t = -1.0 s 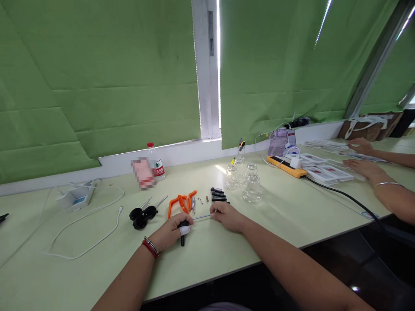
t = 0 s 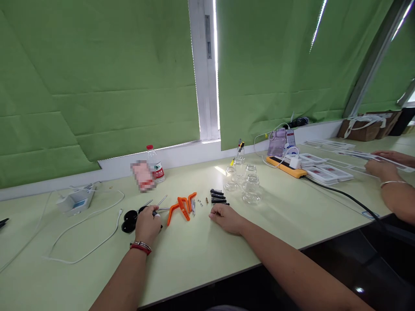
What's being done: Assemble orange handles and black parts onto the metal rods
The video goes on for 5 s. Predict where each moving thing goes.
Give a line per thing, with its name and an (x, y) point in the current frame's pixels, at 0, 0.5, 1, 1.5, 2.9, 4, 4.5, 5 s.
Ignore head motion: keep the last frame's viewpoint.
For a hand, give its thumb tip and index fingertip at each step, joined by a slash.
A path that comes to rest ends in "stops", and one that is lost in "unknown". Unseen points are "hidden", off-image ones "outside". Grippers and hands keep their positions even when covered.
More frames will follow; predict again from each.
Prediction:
black T-handle wrench with metal rod: (143, 210) (143, 210) (142, 203) (142, 198) (176, 227) (183, 226) stops
left hand: (156, 215)/(159, 209) (157, 213)/(157, 207) (144, 212)/(151, 206) (141, 201)/(141, 195) (179, 233)/(183, 225) (187, 231)/(188, 225) stops
right hand: (211, 215)/(214, 220) (211, 216)/(214, 220) (211, 216)/(213, 220) (212, 215)/(206, 208) (212, 215)/(210, 217) (213, 216)/(212, 215) (212, 215)/(215, 218) (212, 211)/(215, 219)

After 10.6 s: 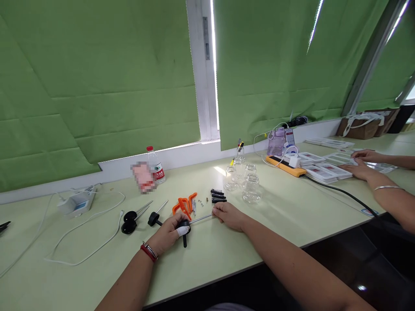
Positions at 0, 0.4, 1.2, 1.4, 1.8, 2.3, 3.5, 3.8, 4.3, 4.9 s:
black T-handle wrench with metal rod: (184, 226) (184, 227) (185, 227) (184, 227) (185, 227) (185, 227) (184, 227) (184, 227) (147, 208) (144, 219)
left hand: (188, 228)/(189, 225) (188, 228)/(189, 225) (189, 228)/(189, 226) (189, 228)/(189, 225) (189, 228)/(188, 226) (189, 227)/(189, 225) (188, 228)/(190, 225) (188, 228)/(189, 225) (153, 207)/(150, 201) (148, 212)/(147, 211)

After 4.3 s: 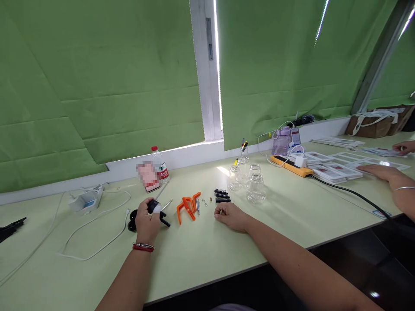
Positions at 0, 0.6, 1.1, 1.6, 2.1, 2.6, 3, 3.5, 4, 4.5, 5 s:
black T-handle wrench with metal rod: (153, 206) (149, 217) stops
black T-handle wrench with metal rod: (132, 225) (132, 225) (126, 226) hidden hidden hidden (152, 207) (180, 220) stops
left hand: (158, 205)/(155, 199) (153, 210)/(152, 209) (147, 213)/(147, 210) (141, 215)/(142, 208) (137, 216)/(130, 212) (138, 213)/(129, 210) (156, 207)/(152, 199) (185, 226)/(189, 216) (186, 234)/(190, 220) stops
right hand: (216, 217)/(217, 217) (217, 218)/(217, 218) (217, 218)/(217, 218) (217, 218)/(217, 218) (217, 218)/(217, 218) (218, 217)/(217, 218) (216, 214)/(209, 205) (211, 214)/(207, 206) (212, 214)/(203, 206) (211, 214)/(203, 204) (218, 212)/(213, 213)

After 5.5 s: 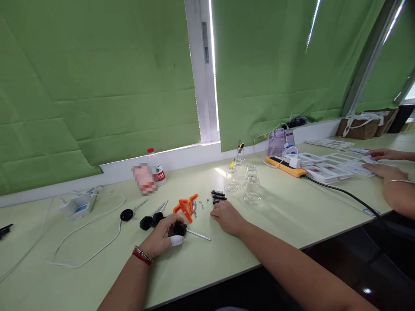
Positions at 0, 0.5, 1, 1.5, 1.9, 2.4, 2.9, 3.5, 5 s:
left hand: (181, 239)/(185, 225) (180, 237)/(186, 227) (180, 238)/(184, 231) (183, 229)/(179, 226) (185, 229)/(187, 220) stops
right hand: (215, 216)/(215, 222) (214, 217)/(215, 221) (213, 219)/(212, 221) (213, 217)/(213, 218) (212, 216)/(212, 214) (212, 218)/(212, 216) stops

